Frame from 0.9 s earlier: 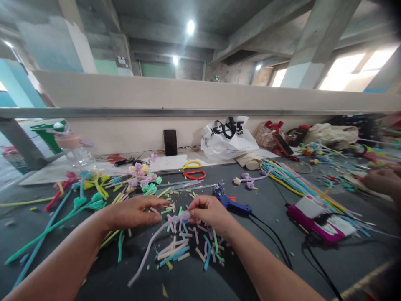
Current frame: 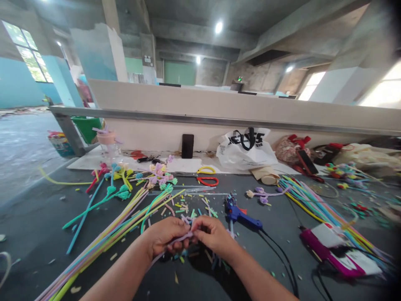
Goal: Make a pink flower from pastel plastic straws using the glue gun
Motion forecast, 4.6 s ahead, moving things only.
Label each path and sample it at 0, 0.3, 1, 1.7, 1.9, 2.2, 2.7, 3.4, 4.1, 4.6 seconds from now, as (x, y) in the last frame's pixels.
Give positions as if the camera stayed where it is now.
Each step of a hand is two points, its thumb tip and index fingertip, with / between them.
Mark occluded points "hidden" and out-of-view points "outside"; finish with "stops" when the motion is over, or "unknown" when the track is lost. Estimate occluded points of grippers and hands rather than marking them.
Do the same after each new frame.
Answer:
pink straw flower with long stem: (187, 234) (186, 236) (187, 219) (185, 211) (180, 205) stops
blue hot glue gun: (240, 216) (240, 216) (234, 210) (223, 202) (210, 216) (205, 225) hidden hidden (204, 226) (211, 221)
left hand: (195, 231)/(193, 242) (193, 232)/(191, 242) (186, 223)/(183, 228) (188, 212)/(182, 222) (181, 209)/(178, 217) (175, 209)/(175, 216) (175, 209)/(176, 217) (175, 211)/(176, 216) (176, 211)/(178, 216) (179, 208)/(177, 215)
right hand: (193, 235)/(193, 235) (192, 235)/(192, 235) (242, 207)/(237, 202) (219, 211)/(218, 204) (205, 224)/(204, 216) (203, 231)/(200, 225) unknown

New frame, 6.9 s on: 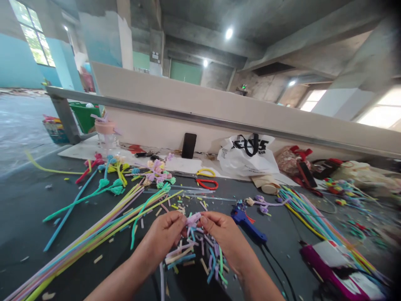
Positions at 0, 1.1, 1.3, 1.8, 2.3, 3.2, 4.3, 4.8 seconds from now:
pink straw flower with long stem: (192, 221) (193, 225) (194, 225) (193, 226) (193, 225) (190, 224) (191, 236) (191, 235)
left hand: (187, 218)/(185, 235) (195, 226)/(194, 234) (195, 228)/(194, 237) (193, 228)/(189, 243) (191, 229)/(189, 239) (184, 229)/(185, 238) (185, 239)/(187, 249) (187, 237)/(188, 247)
right hand: (198, 218)/(192, 221) (200, 219)/(199, 220) (200, 220)/(199, 221) (199, 222)/(199, 223) (202, 221)/(199, 216) (207, 222)/(205, 226) (196, 230)/(197, 235) (197, 230)/(196, 236)

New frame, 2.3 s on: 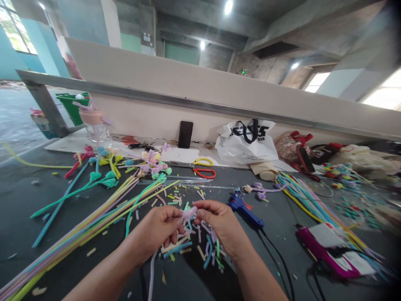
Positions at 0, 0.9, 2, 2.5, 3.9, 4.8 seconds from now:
pink straw flower with long stem: (188, 215) (186, 214) (187, 225) (187, 224) (189, 220) (186, 212)
left hand: (187, 219)/(184, 229) (180, 219)/(181, 227) (180, 229)/(182, 238) (183, 226)/(184, 236) (187, 219)/(182, 234) (183, 212)/(178, 223)
right hand: (198, 211)/(195, 205) (204, 210)/(202, 215) (193, 219)/(194, 224) (193, 219)/(193, 225) (194, 220)/(194, 219) (204, 207)/(198, 206)

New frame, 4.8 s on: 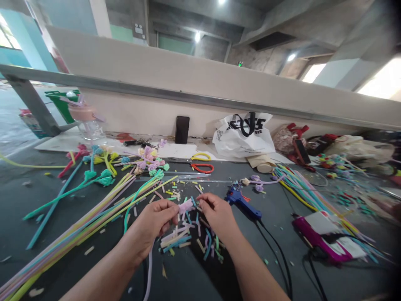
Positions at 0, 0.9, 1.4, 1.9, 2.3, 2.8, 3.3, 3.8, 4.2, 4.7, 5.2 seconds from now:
pink straw flower with long stem: (184, 207) (181, 202) (179, 199) (177, 194) (178, 195) (178, 195) (179, 195) (176, 195) (177, 195) (176, 195) (182, 203)
blue hot glue gun: (242, 202) (238, 198) (220, 212) (208, 225) (207, 226) (205, 227) (207, 224) (206, 226) (208, 224) (221, 199) (233, 207)
left hand: (181, 206)/(177, 218) (178, 202)/(172, 215) (176, 198)/(172, 213) (172, 197)/(170, 210) (174, 197)/(171, 211) (174, 199)/(172, 211) (175, 199)/(172, 213) (172, 197)/(170, 211) (173, 197)/(169, 211) (173, 197)/(169, 210) (178, 204)/(173, 218)
right hand: (202, 201)/(197, 200) (245, 208)/(243, 194) (209, 217)/(208, 215) (205, 235)/(205, 235) (203, 234)/(206, 237) (202, 235)/(204, 239) (203, 233)/(207, 237) (204, 235)/(207, 239) (205, 234)/(208, 238) (217, 208)/(221, 206) (229, 210)/(227, 203)

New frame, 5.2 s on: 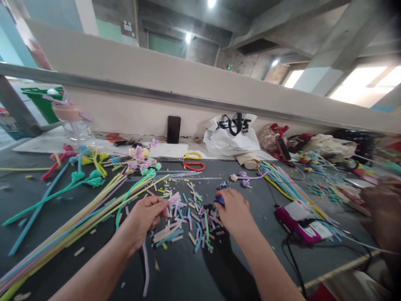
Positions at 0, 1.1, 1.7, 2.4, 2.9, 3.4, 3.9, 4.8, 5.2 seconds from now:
pink straw flower with long stem: (174, 199) (173, 200) (172, 203) (174, 205) (175, 205) (175, 205) (175, 207) (174, 206) (167, 193)
blue hot glue gun: (221, 200) (230, 203) stops
left hand: (170, 200)/(165, 213) (172, 200)/(167, 211) (172, 203)/(170, 215) (174, 205)/(170, 218) (171, 205)/(169, 218) (172, 204)/(169, 218) (172, 205)/(171, 219) (173, 206)/(169, 217) (162, 197)/(158, 209)
right hand: (218, 204)/(216, 197) (192, 193)/(191, 194) (186, 202)/(176, 206) (189, 203)/(178, 206) (182, 201)/(177, 199) (183, 200)/(180, 205) (181, 205)/(179, 204) (182, 202)/(179, 201) (185, 200)/(180, 201)

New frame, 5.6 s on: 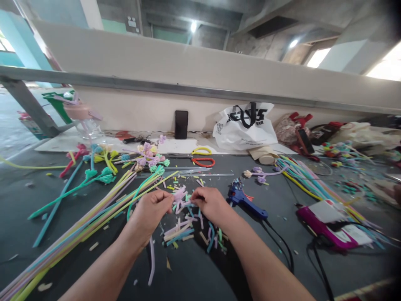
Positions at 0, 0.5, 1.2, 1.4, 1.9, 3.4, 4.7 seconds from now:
pink straw flower with long stem: (179, 195) (181, 198) (179, 195) (180, 197) (184, 203) stops
short pink straw piece: hidden (201, 191) (194, 194) (192, 190) (187, 199) stops
left hand: (173, 198)/(169, 210) (176, 200)/(171, 213) (174, 198)/(170, 210) (177, 199)/(172, 212) (179, 204)/(176, 216) (182, 203)/(176, 216) (183, 199)/(182, 204)
right hand: (194, 201)/(191, 203) (203, 190)/(201, 193) (199, 193)/(201, 196) (201, 189)/(200, 193) (194, 198)/(192, 203) (196, 198)/(193, 202) (193, 202)/(186, 193)

